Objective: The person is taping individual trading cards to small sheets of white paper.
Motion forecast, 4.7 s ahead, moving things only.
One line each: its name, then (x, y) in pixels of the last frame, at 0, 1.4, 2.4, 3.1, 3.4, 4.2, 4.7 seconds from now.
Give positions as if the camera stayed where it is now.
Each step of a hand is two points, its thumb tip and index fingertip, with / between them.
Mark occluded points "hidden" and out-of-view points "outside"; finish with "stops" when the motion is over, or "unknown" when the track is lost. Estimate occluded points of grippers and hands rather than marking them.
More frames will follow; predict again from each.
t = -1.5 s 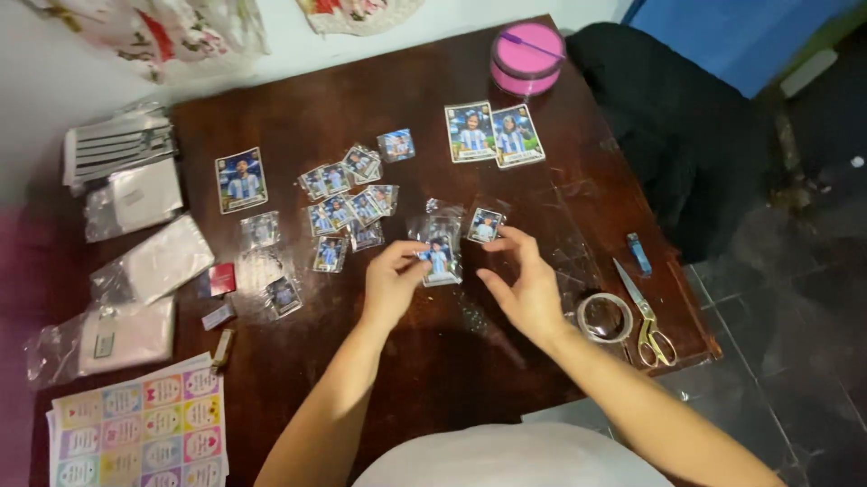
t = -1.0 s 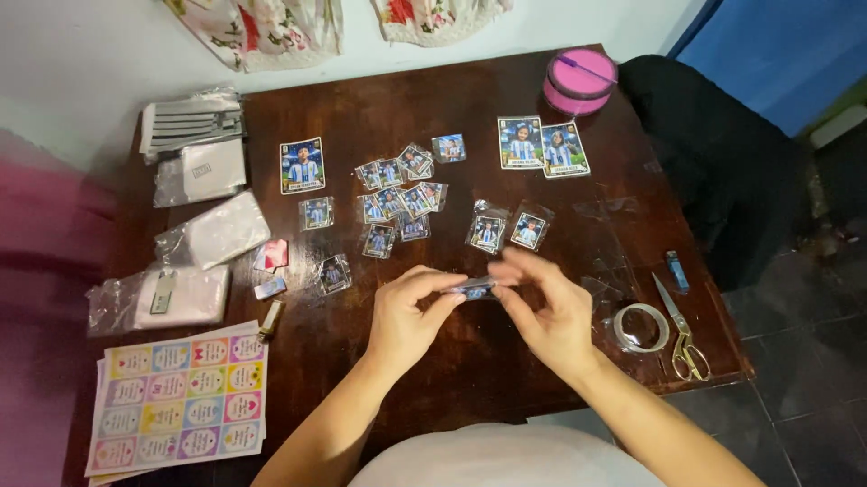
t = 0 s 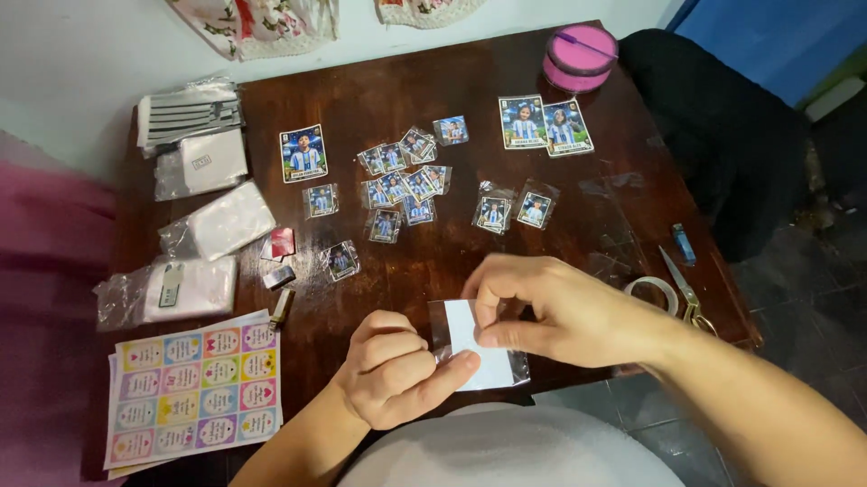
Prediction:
gold-handled scissors: (690, 296) (690, 296) (690, 296) (670, 294) (672, 309) (595, 317) (589, 321)
roll of clear tape: (652, 296) (639, 294) (577, 316) (557, 251) (516, 283) (482, 314) (483, 326)
left hand: (463, 363)/(475, 364) (501, 260)/(499, 251) (576, 292)/(586, 281) (533, 271)/(546, 255) (490, 241)/(513, 216) (457, 298)/(503, 250) (459, 302)/(505, 254)
right hand: (484, 346)/(498, 330) (601, 302)/(604, 292) (573, 322)/(599, 274) (647, 324)/(665, 313) (671, 338)/(683, 331) (637, 386)/(644, 348) (639, 385)/(640, 353)

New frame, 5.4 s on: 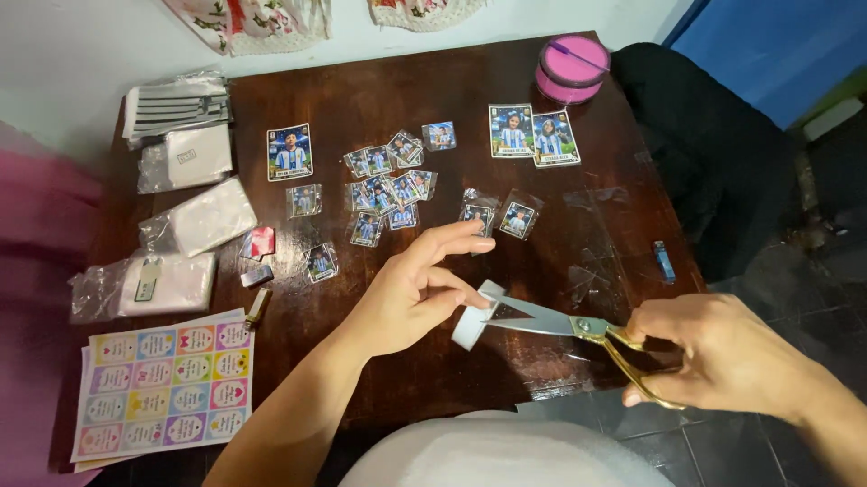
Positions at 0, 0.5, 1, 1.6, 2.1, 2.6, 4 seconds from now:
gold-handled scissors: (588, 327) (585, 324) (587, 311) (583, 307) (587, 301) (583, 301) (595, 317)
roll of clear tape: (477, 317) (470, 338) (451, 343) (451, 343) (443, 336) (453, 314) (466, 328)
left hand: (453, 297)/(474, 226) (448, 302)/(473, 224) (449, 296)/(469, 224) (440, 292)/(466, 224) (452, 293)/(469, 260) (455, 264)/(457, 267) (458, 278)/(466, 279)
right hand: (627, 403)/(634, 352) (629, 390)/(628, 346) (633, 377)/(632, 319) (633, 364)/(625, 321) (630, 357)/(628, 319) (618, 356)/(623, 307) (639, 367)/(635, 353)

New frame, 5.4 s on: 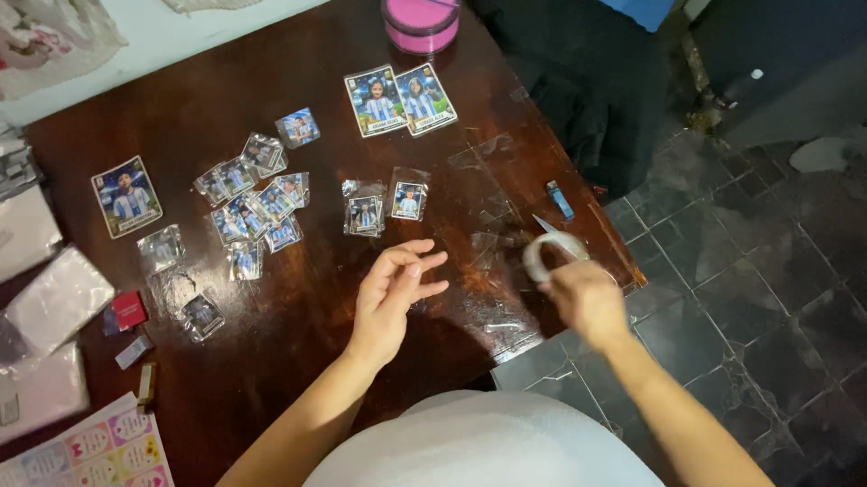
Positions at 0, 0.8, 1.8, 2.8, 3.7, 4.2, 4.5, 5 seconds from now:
roll of clear tape: (555, 258) (585, 272) stops
small trading card in clear sleeve: (408, 199) (408, 199) (408, 199) (331, 342) (305, 386) (305, 397) (307, 404) (304, 417)
left hand: (414, 267)/(423, 265) (373, 312)/(384, 310) (281, 369)/(238, 332) (308, 356)/(255, 365) (310, 464)/outside (299, 439)/outside (305, 452)/outside (305, 486)/outside
right hand: (545, 287)/(552, 281) (418, 303)/(415, 295) (431, 177)/(432, 144) (347, 347)/(333, 284) (326, 379)/(312, 335) (326, 404)/(327, 389) (312, 405)/(318, 393) (319, 414)/(317, 400)

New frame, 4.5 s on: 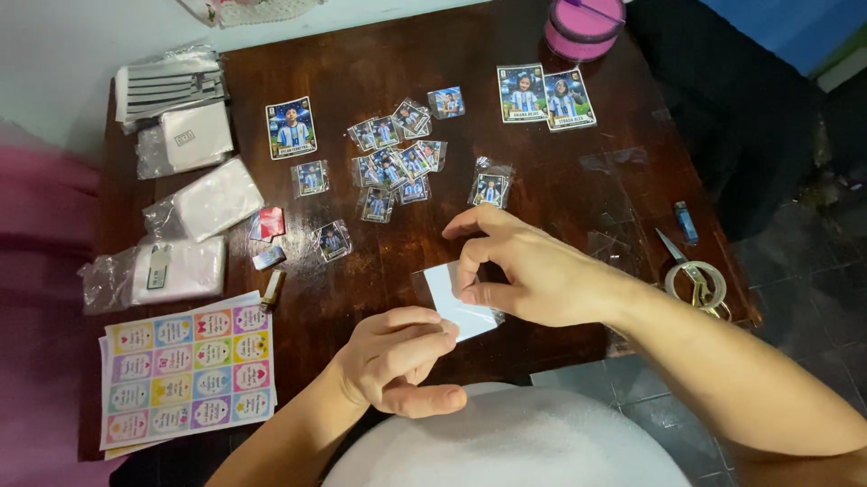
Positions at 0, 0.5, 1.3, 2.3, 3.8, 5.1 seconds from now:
small trading card in clear sleeve: (461, 300) (459, 309) (448, 290) (417, 304) (403, 193) (403, 193)
left hand: (446, 344)/(465, 397) (448, 369)/(464, 408) (431, 306)/(382, 253) (400, 309)/(355, 259) (460, 299)/(446, 227) (419, 265)/(397, 222)
right hand: (464, 303)/(471, 293) (465, 315)/(467, 300) (455, 314)/(446, 279) (435, 280)/(434, 276) (479, 264)/(475, 267) (513, 156)/(515, 136)

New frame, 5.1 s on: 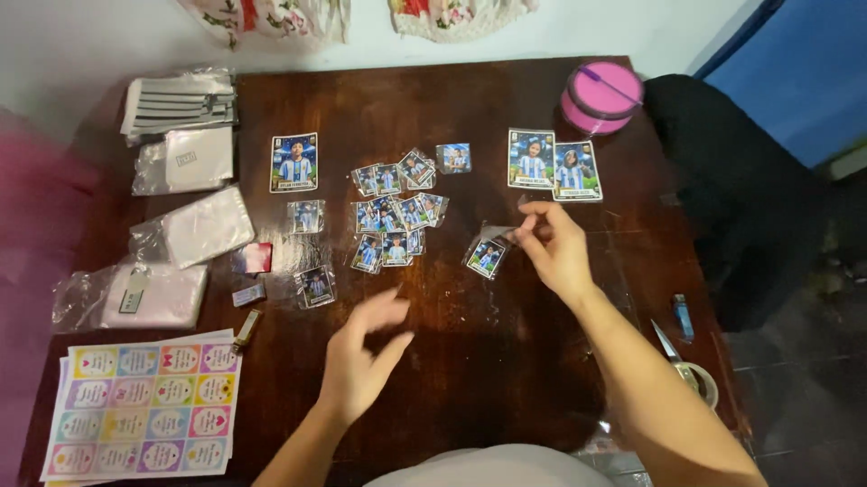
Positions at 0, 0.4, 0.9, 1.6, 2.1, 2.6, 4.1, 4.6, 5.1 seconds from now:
small trading card in clear sleeve: (486, 256) (473, 340) (463, 369) (490, 415) (465, 429) (456, 448) (459, 456) (441, 446) (425, 296)
left hand: (406, 339)/(389, 292) (452, 324)/(418, 256) (431, 341)/(407, 285) (477, 435)/(468, 425) (447, 464)/outside (420, 482)/outside outside (420, 443)/(411, 457) (361, 378)/(367, 335)
right hand: (520, 230)/(525, 211) (509, 306)/(522, 262) (482, 367)/(500, 331) (519, 432)/(537, 401) (497, 463)/(507, 456) (500, 461)/(510, 453) (467, 454)/(500, 437) (447, 467)/(425, 428) (433, 302)/(440, 289)

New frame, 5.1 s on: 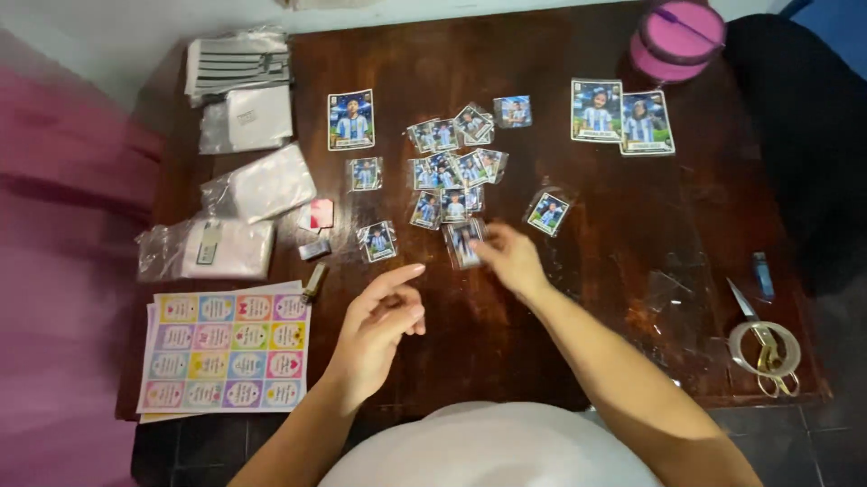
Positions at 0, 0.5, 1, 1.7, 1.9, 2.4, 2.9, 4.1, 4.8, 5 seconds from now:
small trading card in clear sleeve: (465, 245) (438, 218) stops
small trading card in clear sleeve: (547, 212) (547, 212) (547, 212) (532, 217) (523, 255) (508, 262) (493, 300) (490, 340) (495, 352) (493, 318)
left hand: (413, 313)/(416, 274) (466, 311)/(478, 281) (455, 336)/(460, 305) (494, 244)/(497, 231) (499, 252)/(505, 238) (484, 264)/(487, 232) (468, 309)/(464, 302) (470, 371)/(485, 387) (472, 350)/(472, 344) (440, 366)/(438, 341)
right hand: (474, 249)/(480, 237) (486, 275)/(488, 273) (555, 195)/(580, 160) (568, 212)/(567, 164) (568, 226)/(567, 172) (530, 281)/(580, 256) (521, 325)/(540, 305) (499, 359)/(501, 319) (509, 347)/(499, 338) (500, 325)/(497, 320)

